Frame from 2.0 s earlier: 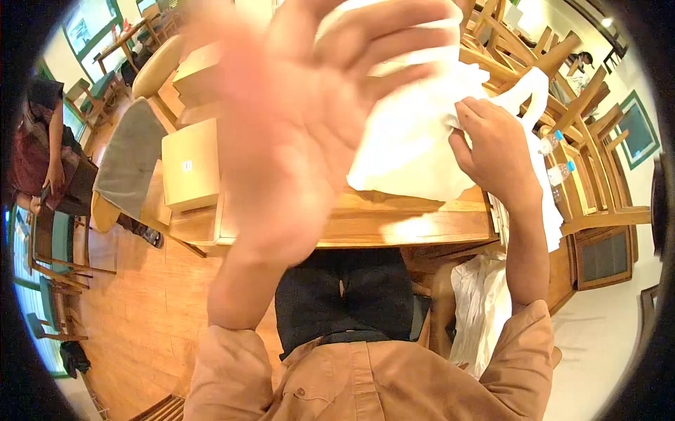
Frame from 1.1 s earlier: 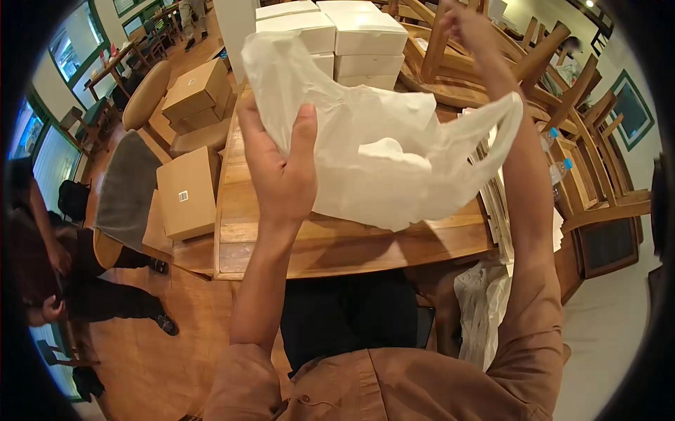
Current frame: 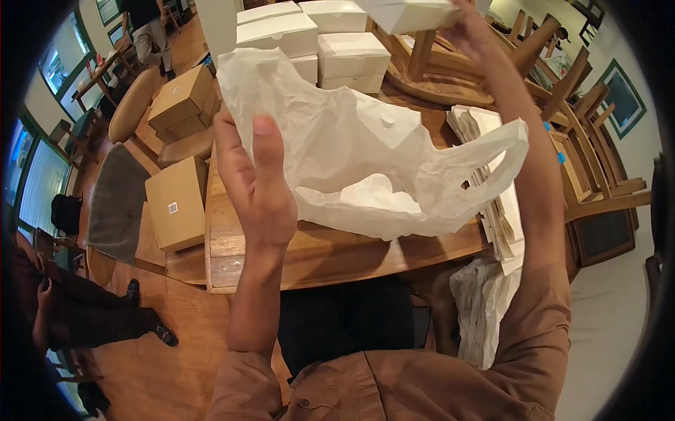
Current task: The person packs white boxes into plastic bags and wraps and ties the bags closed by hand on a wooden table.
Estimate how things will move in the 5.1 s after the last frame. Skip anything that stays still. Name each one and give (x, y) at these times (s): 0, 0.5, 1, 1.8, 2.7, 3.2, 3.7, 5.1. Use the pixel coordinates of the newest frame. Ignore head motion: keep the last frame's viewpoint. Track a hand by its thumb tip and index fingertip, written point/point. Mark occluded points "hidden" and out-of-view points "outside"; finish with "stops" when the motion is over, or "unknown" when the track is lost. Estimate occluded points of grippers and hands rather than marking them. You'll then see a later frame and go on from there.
white plastic bag: (359, 163) (397, 222) (395, 237) (364, 192) (388, 171) (390, 172) (381, 163) hidden
white paper box: (409, 13) (513, 162) (408, 176) (416, 183) hidden hidden hidden hidden
left hand: (263, 109)/(266, 89) (269, 127)/(304, 101) (285, 169)/(306, 118) (275, 170)/(271, 140) (328, 189)/(315, 169) (326, 187)/(301, 167) (361, 202)/(322, 166) unknown
right hand: outside/(441, 3) (530, 131)/(507, 1) (438, 180)/(410, 108) (414, 170)/(411, 115) (408, 146)/(423, 136) (420, 154)/(422, 124) (427, 182)/(415, 166) (424, 174)/(424, 171)

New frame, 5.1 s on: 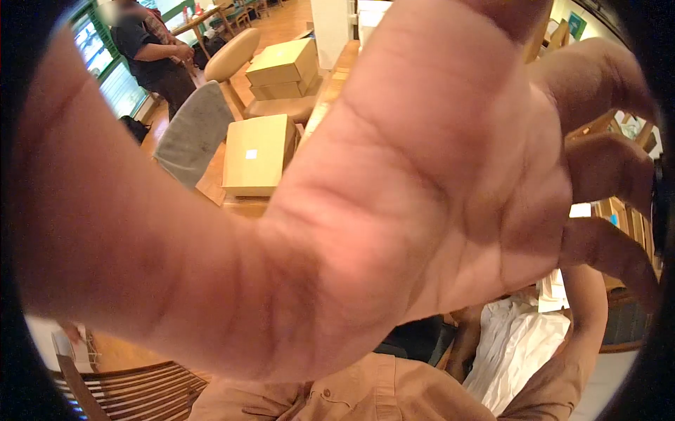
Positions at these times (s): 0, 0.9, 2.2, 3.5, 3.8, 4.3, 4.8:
white plastic bag: hidden hidden (463, 180) (442, 177) (440, 174) (448, 160) (451, 169)
right hand: (499, 189)/(498, 188) (501, 192)/(497, 186) (473, 179)/(457, 153) (455, 159)/(447, 150) (451, 159)/(445, 148) (454, 151)/(449, 140) (458, 148)/(453, 136)

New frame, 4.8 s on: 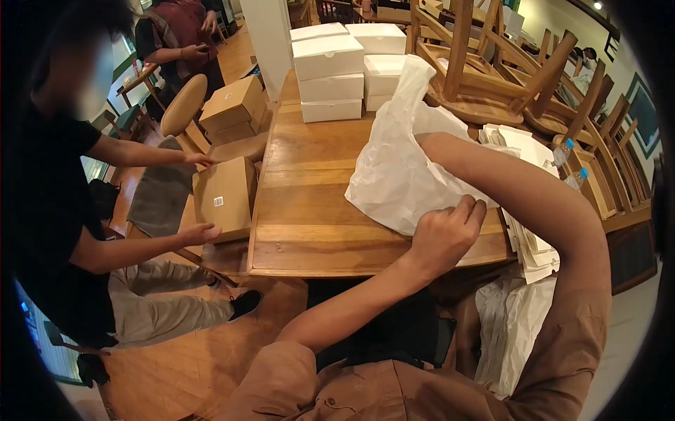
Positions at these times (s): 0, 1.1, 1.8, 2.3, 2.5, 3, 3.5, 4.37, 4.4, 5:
white plastic bag: (401, 177) (389, 163) (427, 156) (429, 161) (431, 162) (424, 162) (436, 170) (401, 184) (401, 185) (400, 194)
left hand: (469, 217)/(476, 200) (492, 185)/(497, 172) (438, 194)/(437, 173) (445, 189)/(441, 175) (444, 185)/(439, 172) (435, 172)/(424, 162) (430, 163)/(424, 155) (387, 191)/(369, 144) (385, 190)/(369, 148) (383, 184)/(387, 161)
right hand: (405, 155)/(399, 143) (457, 141)/(450, 118) (518, 182)/(523, 136) (506, 114)/(499, 107) (492, 95)/(484, 81) (484, 82)/(482, 79) (496, 173)/(512, 94) (430, 176)/(438, 134) (429, 175)/(435, 139) (417, 190)/(416, 171)

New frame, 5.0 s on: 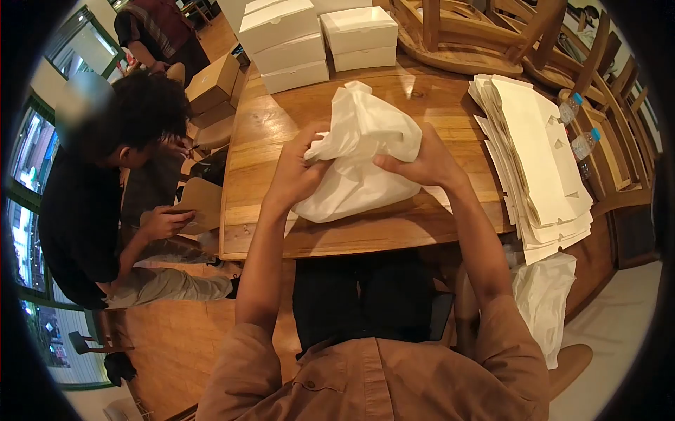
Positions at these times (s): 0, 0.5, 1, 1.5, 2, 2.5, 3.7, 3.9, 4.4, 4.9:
white plastic bag: (359, 163) (336, 142) (343, 137) (345, 139) (340, 148) (341, 146) (339, 147) (347, 148) (355, 146) (363, 146)
left hand: (336, 153)/(337, 126) (324, 121)/(327, 97) (326, 99)/(334, 95) (340, 100)/(346, 92) (348, 119)/(350, 102) (339, 89)/(350, 114) (344, 102)/(358, 122) (357, 118)/(365, 113) (368, 137)/(378, 128) (364, 144)/(363, 140)
right hand: (374, 158)/(374, 134) (343, 127)/(350, 108) (357, 106)/(377, 96) (357, 119)/(363, 105) (348, 127)/(354, 113) (349, 128)/(350, 108) (348, 135)/(353, 88) (358, 131)/(355, 93) (372, 125)/(375, 94) (374, 113)/(373, 113)

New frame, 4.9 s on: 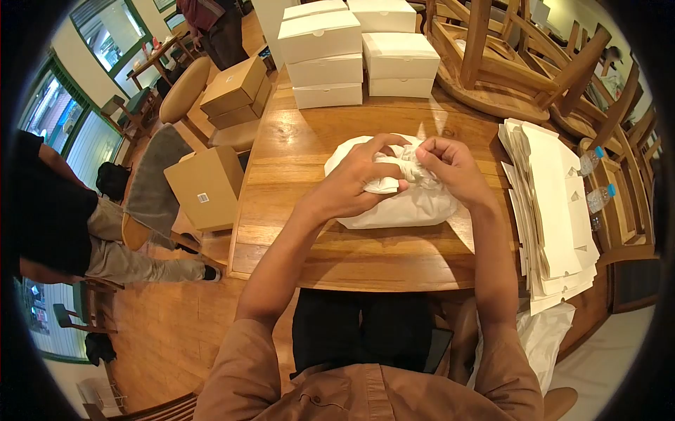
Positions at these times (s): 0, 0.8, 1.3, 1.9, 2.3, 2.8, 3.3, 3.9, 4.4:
white plastic bag: (399, 187) (403, 181) (387, 166) (370, 145) (375, 145) (375, 142) (419, 117) (426, 35) (391, 107)
left hand: (402, 188)/(401, 183) (393, 210)/(379, 202) (369, 178)/(356, 160) (345, 148)/(327, 130) (328, 142)/(339, 136) (322, 138)/(331, 130) (336, 112)/(341, 110) (363, 124)/(362, 119) (330, 114)/(319, 100)
right hand: (416, 156)/(413, 155) (434, 127)/(435, 138) (434, 125)/(437, 133) (417, 135)/(414, 149) (413, 136)/(415, 142) (418, 138)/(424, 126) (471, 123)/(458, 122) (475, 35)/(465, 40) (452, 103)/(440, 91)

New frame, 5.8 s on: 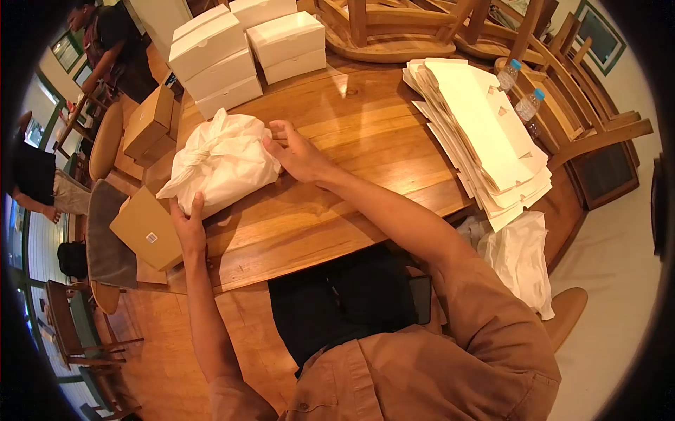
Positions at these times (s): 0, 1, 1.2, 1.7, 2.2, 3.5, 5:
white plastic bag: (221, 163) (363, 75) (367, 73) (350, 77) (344, 78) stops
white paper box: (286, 37) (286, 37) (286, 37) (286, 37) (286, 37) (304, 17) (248, 158)
left hand: (196, 189)/(182, 178) (227, 199)/(192, 166) (229, 200)/(193, 167) (232, 200)/(203, 168) (247, 156)/(231, 151) (259, 144)/(247, 145) (196, 139)/(210, 137)
right hand: (261, 139)/(272, 121) (395, 66)/(397, 69) (392, 68)/(414, 73) (383, 70)/(397, 76) (327, 35)/(347, 32) (341, 2)/(352, 19) (278, 159)/(301, 157)

